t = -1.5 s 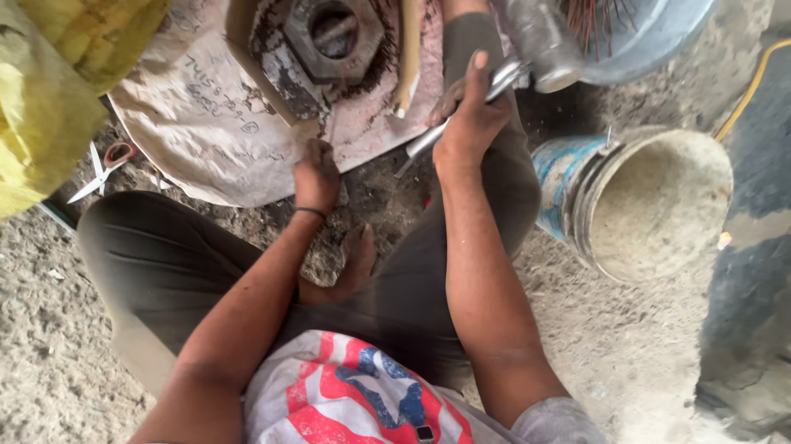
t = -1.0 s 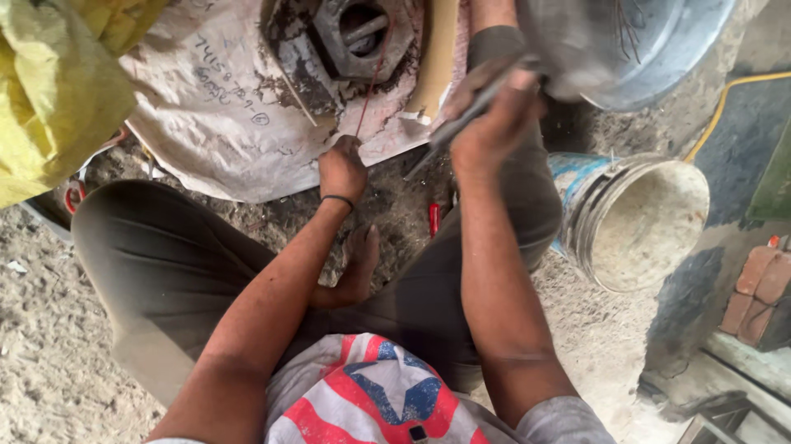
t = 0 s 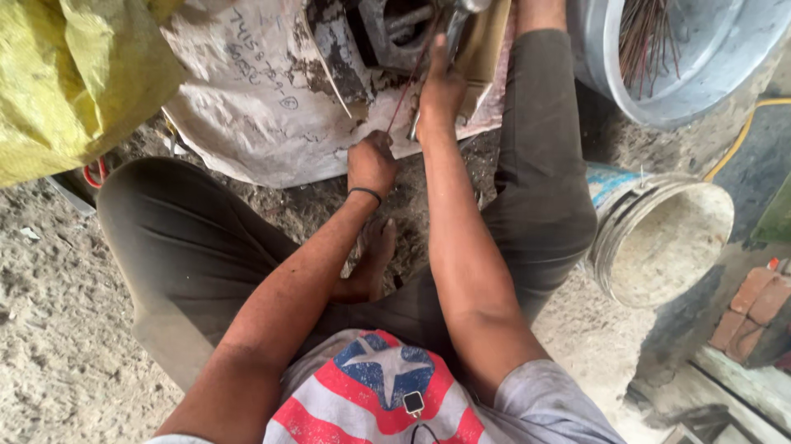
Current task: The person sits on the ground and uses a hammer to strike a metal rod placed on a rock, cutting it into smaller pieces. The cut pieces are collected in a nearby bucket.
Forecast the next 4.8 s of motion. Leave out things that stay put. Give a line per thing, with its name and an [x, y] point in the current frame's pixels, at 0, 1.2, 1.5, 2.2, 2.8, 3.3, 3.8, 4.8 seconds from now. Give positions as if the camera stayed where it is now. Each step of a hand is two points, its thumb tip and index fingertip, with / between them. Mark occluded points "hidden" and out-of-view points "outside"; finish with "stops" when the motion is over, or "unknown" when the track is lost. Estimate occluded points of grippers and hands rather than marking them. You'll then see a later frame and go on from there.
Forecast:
steel-handled hammer: [452, 35] [472, 47] [644, 29] [610, 114] [594, 123] [558, 109] [451, 65] [543, 75]
thin copper rod: [407, 84] [408, 85] [399, 99] [394, 81] [387, 97] [393, 91] [392, 92] [168, 142]
left hand: [385, 146]/[388, 140] [384, 142]/[388, 142] [385, 152]/[383, 147] [374, 143]/[368, 141] [359, 155]/[362, 155] [361, 153]/[358, 152] [364, 150]/[359, 150] [382, 155]/[382, 156]
right hand: [451, 29]/[444, 62] [465, 47]/[440, 76] [609, 58]/[583, 59] [601, 126]/[551, 139] [590, 131]/[542, 141] [554, 116]/[512, 136] [434, 75]/[428, 83] [534, 74]/[534, 64]

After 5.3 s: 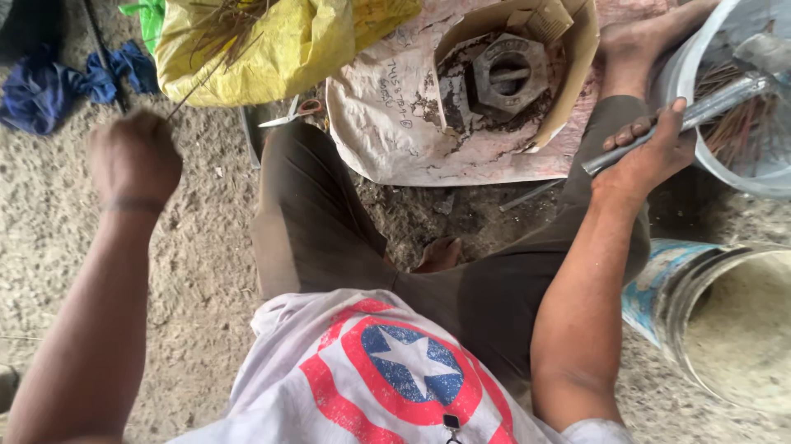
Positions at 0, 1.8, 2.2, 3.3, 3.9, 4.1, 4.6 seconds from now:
steel-handled hammer: [717, 104] [688, 216] [667, 183] [639, 95] [649, 106] [537, 103] [545, 96]
thin copper rod: hidden hidden [522, 116] [510, 111] [510, 114] stops
left hand: [158, 120]/[167, 135] [608, 112]/[615, 102] [474, 166]/[479, 167] [471, 158]/[477, 157] stops
right hand: [681, 102]/[660, 122] [738, 196]/[687, 204] [692, 149]/[657, 168] [575, 91]/[557, 98] [583, 87]/[569, 83] [524, 98]/[514, 126] [541, 90]/[525, 108]

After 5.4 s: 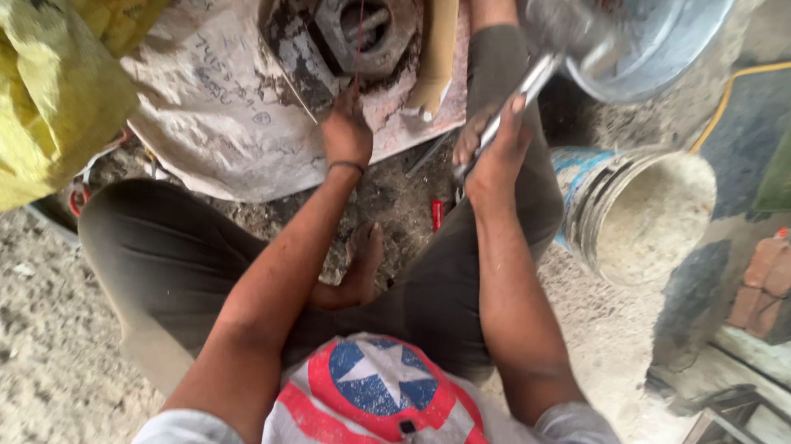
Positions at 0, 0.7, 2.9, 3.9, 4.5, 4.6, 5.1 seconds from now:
steel-handled hammer: [536, 79] [590, 61] [627, 143] [521, 79] [453, 50] [407, 41] [470, 56]
thin copper rod: [360, 37] outside hidden hidden hidden hidden hidden
left hand: [358, 101]/[353, 87] outside [544, 14]/[528, 4] [358, 137]/[363, 136] [361, 142]/[367, 139] [365, 138]/[367, 138] [367, 134]/[371, 142]
right hand: [525, 96]/[488, 122] [584, 78]/[530, 97] [635, 120]/[590, 134] [498, 70]/[479, 99] [427, 38]/[411, 47] [403, 40]/[389, 65] [438, 31]/[432, 25]

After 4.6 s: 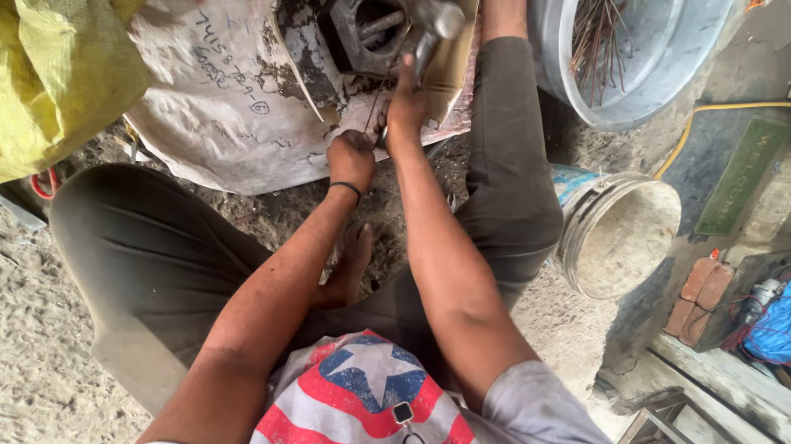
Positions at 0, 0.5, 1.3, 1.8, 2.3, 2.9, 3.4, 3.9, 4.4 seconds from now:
steel-handled hammer: [423, 52] [490, 78] [426, 53] [452, 61] [599, 98] [582, 128] [559, 121] [542, 107] [525, 94]
thin copper rod: [377, 91] [377, 93] [377, 92] [378, 98] [375, 104] [351, 97] hidden hidden hidden
left hand: [365, 140]/[367, 140] [368, 136]/[371, 144] [368, 130]/[368, 138] [366, 137]/[369, 144] [357, 141]/[362, 133] [347, 133]/[352, 130] [366, 146]/[378, 139] [39, 240]/[31, 219] outside
right hand: [420, 51]/[401, 73] [465, 51]/[455, 42] [419, 54]/[414, 58] [449, 66]/[418, 85] [581, 116]/[530, 113] [586, 143]/[529, 143] [581, 123]/[535, 126] [522, 31]/[487, 44] [524, 67]/[494, 66]

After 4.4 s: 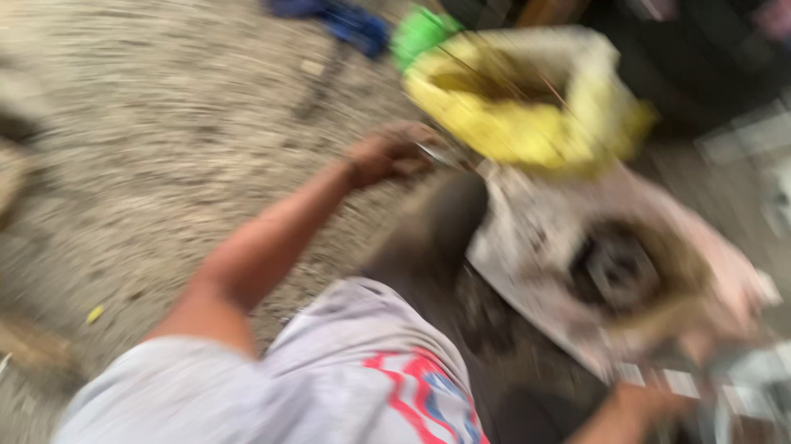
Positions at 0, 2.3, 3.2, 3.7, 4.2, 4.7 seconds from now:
steel-handled hammer: [704, 392] outside [687, 351] [637, 313] [637, 331] [638, 328]
thin copper rod: hidden hidden [601, 308] [584, 310] [596, 309] [587, 313]
left hand: [426, 144]/[435, 144] [724, 379]/[710, 370] [557, 309]/[558, 311] [559, 309]/[557, 308] [560, 309]/[554, 306] [556, 312]/[549, 311]
right hand: [722, 371]/[690, 359] outside [687, 338]/[664, 340] [628, 309]/[601, 318] [635, 315]/[602, 314] [643, 317]/[618, 321]

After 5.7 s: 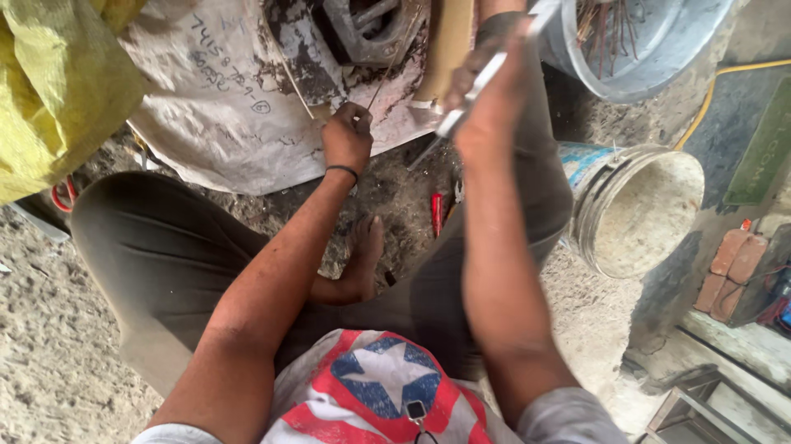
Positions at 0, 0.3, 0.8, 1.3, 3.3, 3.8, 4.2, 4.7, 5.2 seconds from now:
steel-handled hammer: [525, 35] [559, 94] [590, 96] [592, 90] [615, 133] [572, 115] [501, 69] [583, 67] [538, 35]
thin copper rod: [386, 72] [378, 63] [375, 75] [371, 89] hidden hidden hidden hidden hidden
thin copper rod: hidden hidden hidden hidden hidden [381, 80] [387, 61] stops
right hand: [525, 31]/[486, 63] [552, 101]/[510, 122] [584, 103]/[535, 119] [584, 92]/[537, 112] [638, 114]/[594, 126] [580, 97]/[545, 114] [495, 72]/[466, 92] [537, 88]/[510, 56] [525, 39]/[479, 48]

